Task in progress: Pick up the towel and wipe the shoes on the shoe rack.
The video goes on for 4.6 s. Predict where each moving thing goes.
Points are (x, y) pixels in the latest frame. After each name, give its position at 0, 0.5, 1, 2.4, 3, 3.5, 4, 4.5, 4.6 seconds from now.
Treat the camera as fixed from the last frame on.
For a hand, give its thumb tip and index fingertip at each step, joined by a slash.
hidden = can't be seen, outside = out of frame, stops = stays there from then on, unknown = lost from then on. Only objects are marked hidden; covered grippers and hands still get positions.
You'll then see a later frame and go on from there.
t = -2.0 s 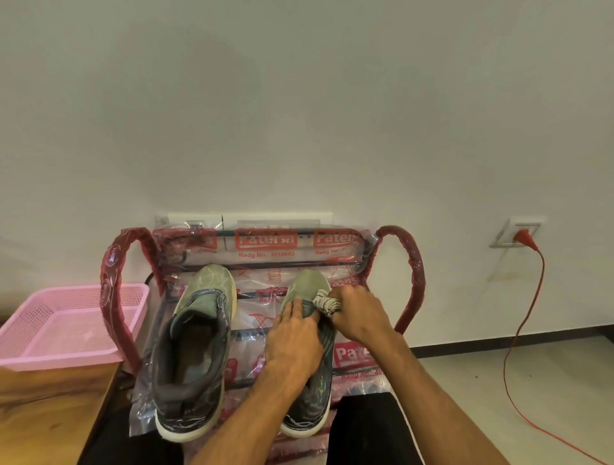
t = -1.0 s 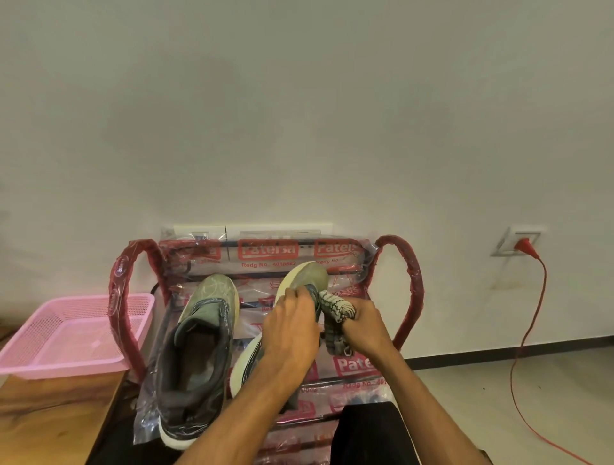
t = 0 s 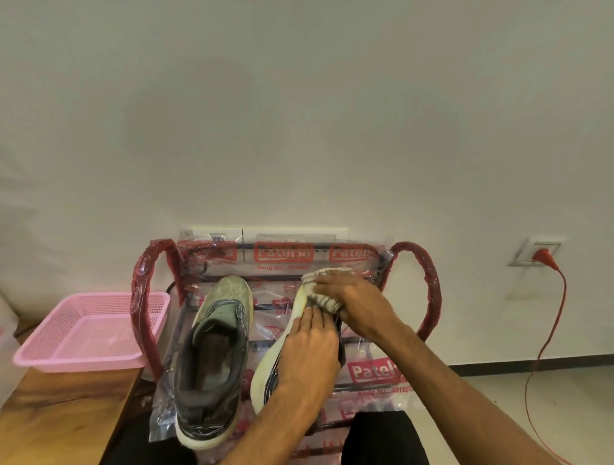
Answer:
striped white towel: (323, 290) (335, 280) (326, 287) (331, 280) (330, 289) (329, 286) (325, 298) (347, 281) (353, 277)
left hand: (323, 335)/(324, 296) (318, 327)/(322, 284) (343, 319)/(320, 289) (342, 325)/(322, 298) (339, 326)/(320, 302) (324, 325)/(315, 302) (331, 328)/(327, 298) (330, 332)/(330, 298) (328, 337)/(330, 301)
right hand: (333, 306)/(315, 285) (339, 294)/(327, 268) (339, 296)/(317, 277) (335, 294)/(324, 273) (331, 298)/(320, 287) (331, 293)/(319, 277) (332, 309)/(316, 293) (349, 294)/(342, 274) (355, 290)/(351, 271)

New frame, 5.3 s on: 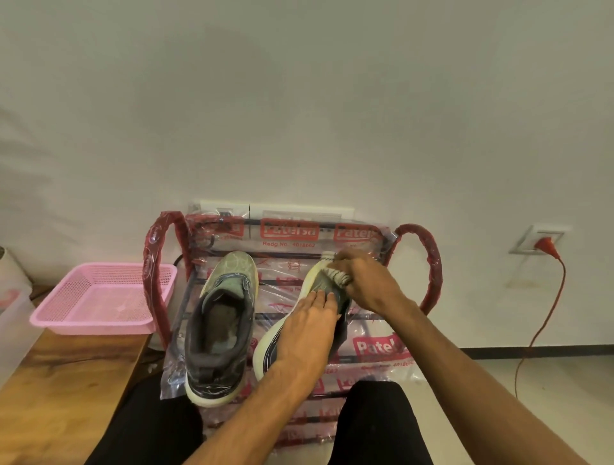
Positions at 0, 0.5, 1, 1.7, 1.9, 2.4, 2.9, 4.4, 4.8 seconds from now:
grey sneaker with white sole: (305, 321) (308, 320) (310, 321) (307, 313) (312, 317) stops
striped white towel: (336, 271) (342, 273) (343, 269) (348, 268) (348, 278) (349, 280) (336, 311) (356, 281) (323, 309)
left hand: (329, 311)/(334, 279) (330, 317)/(340, 282) (334, 311)/(340, 280) (316, 355)/(325, 308) (331, 357)/(336, 313) (350, 345)/(336, 295) (328, 387)/(334, 308) (312, 357)/(315, 295) (314, 359)/(319, 298)
right hand: (340, 280)/(330, 264) (344, 283)/(336, 267) (350, 279)/(345, 261) (355, 277)/(339, 261) (356, 286)/(341, 267) (353, 293)/(342, 267) (344, 321)/(332, 301) (358, 288)/(355, 282) (329, 320)/(317, 301)

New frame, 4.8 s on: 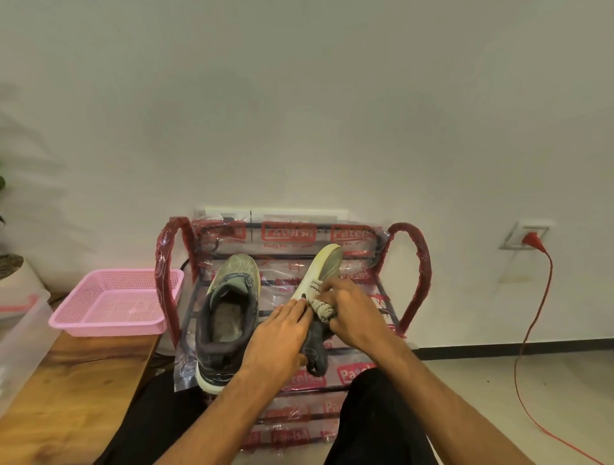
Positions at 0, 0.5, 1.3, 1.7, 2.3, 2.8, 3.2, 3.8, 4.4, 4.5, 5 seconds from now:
striped white towel: (321, 303) (329, 296) (340, 283) (328, 292) (353, 267) (321, 296) (322, 296) (330, 307) (323, 305) stops
right hand: (328, 312)/(316, 296) (334, 302)/(323, 291) (345, 292)/(335, 271) (337, 303)/(325, 297) (357, 280)/(351, 261) (332, 307)/(315, 286) (334, 308)/(316, 287) (336, 308)/(329, 311) (326, 312)/(317, 300) (325, 305)/(318, 290) (325, 303)/(321, 294)

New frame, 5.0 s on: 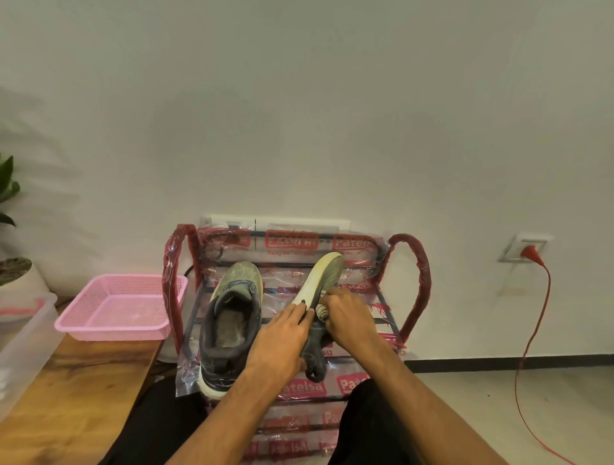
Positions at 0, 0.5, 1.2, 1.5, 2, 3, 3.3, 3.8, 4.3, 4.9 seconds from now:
striped white towel: (322, 311) (351, 296) (326, 327) (327, 326) (325, 314) (313, 315) (315, 307) (314, 315) (341, 315) (337, 325)
left hand: (308, 355)/(315, 298) (308, 354)/(313, 293) (308, 355)/(317, 297) (312, 354)/(315, 296) (318, 359)/(311, 303) (297, 353)/(306, 326) (294, 353)/(302, 330) (294, 347)/(310, 318) (293, 348)/(317, 316) (289, 352)/(302, 316)
right hand: (327, 311)/(323, 302) (357, 304)/(345, 297) (326, 338)/(318, 317) (328, 338)/(320, 320) (331, 328)/(318, 309) (323, 327)/(311, 305) (310, 320)/(300, 302) (324, 326)/(310, 301) (345, 327)/(339, 300) (341, 338)/(326, 329)

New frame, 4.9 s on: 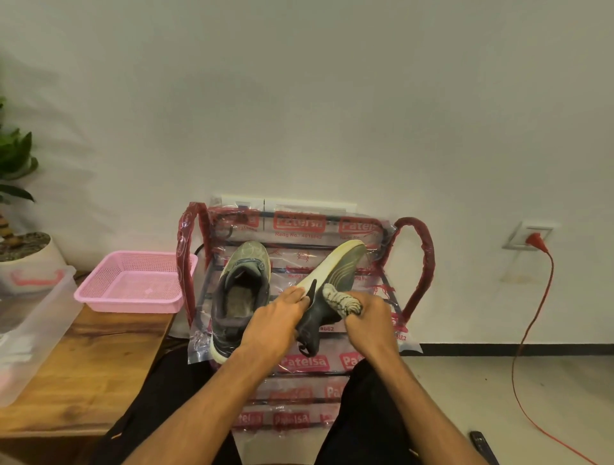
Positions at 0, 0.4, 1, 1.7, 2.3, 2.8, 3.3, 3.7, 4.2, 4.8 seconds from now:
grey sneaker with white sole: (321, 291) (326, 290) (332, 295) (335, 295) (337, 292) (336, 291) (337, 291) (336, 291) stops
striped white towel: (342, 301) (354, 298) (338, 295) (335, 299) (349, 317) (339, 311) (347, 308) (348, 314) (340, 304) (341, 305)
left hand: (296, 325)/(309, 292) (303, 324)/(316, 277) (310, 341)/(320, 283) (310, 334)/(325, 280) (307, 324)/(323, 277) (310, 327)/(323, 278) (308, 325)/(323, 278) (303, 321)/(321, 277) (304, 328)/(319, 278) (305, 329)/(322, 279)
right hand: (347, 314)/(332, 305) (358, 308)/(348, 299) (343, 307)/(332, 281) (340, 312)/(331, 277) (315, 378)/(320, 324) (332, 348)/(329, 307) (329, 341)/(327, 302) (325, 348)/(319, 309) (343, 318)/(334, 281) (336, 341)/(334, 305)

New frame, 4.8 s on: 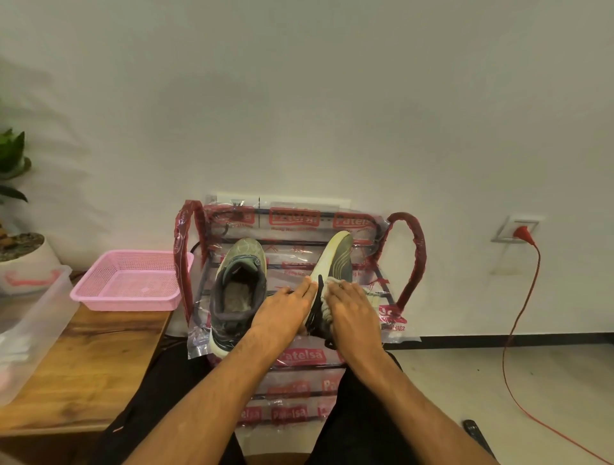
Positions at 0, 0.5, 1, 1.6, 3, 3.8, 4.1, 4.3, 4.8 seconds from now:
grey sneaker with white sole: (328, 288) (329, 286) (330, 284) (327, 287) (325, 287) (328, 286) (329, 287) (335, 284) (346, 289)
striped white towel: (336, 298) (342, 298) (352, 304) (346, 294) (329, 278) (354, 297) (348, 290) (353, 279) (356, 285)
left hand: (302, 322)/(317, 273) (299, 322)/(316, 273) (295, 316)/(314, 272) (297, 317)/(316, 270) (303, 319)/(316, 270) (289, 321)/(310, 271) (297, 323)/(311, 275) (308, 311)/(318, 265) (334, 331)/(354, 286)
right hand: (332, 333)/(329, 298) (334, 342)/(334, 304) (325, 347)/(325, 310) (349, 318)/(341, 284) (327, 288)/(318, 267) (354, 308)/(349, 285) (352, 303)/(344, 277) (355, 292)/(350, 266) (360, 293)/(349, 280)

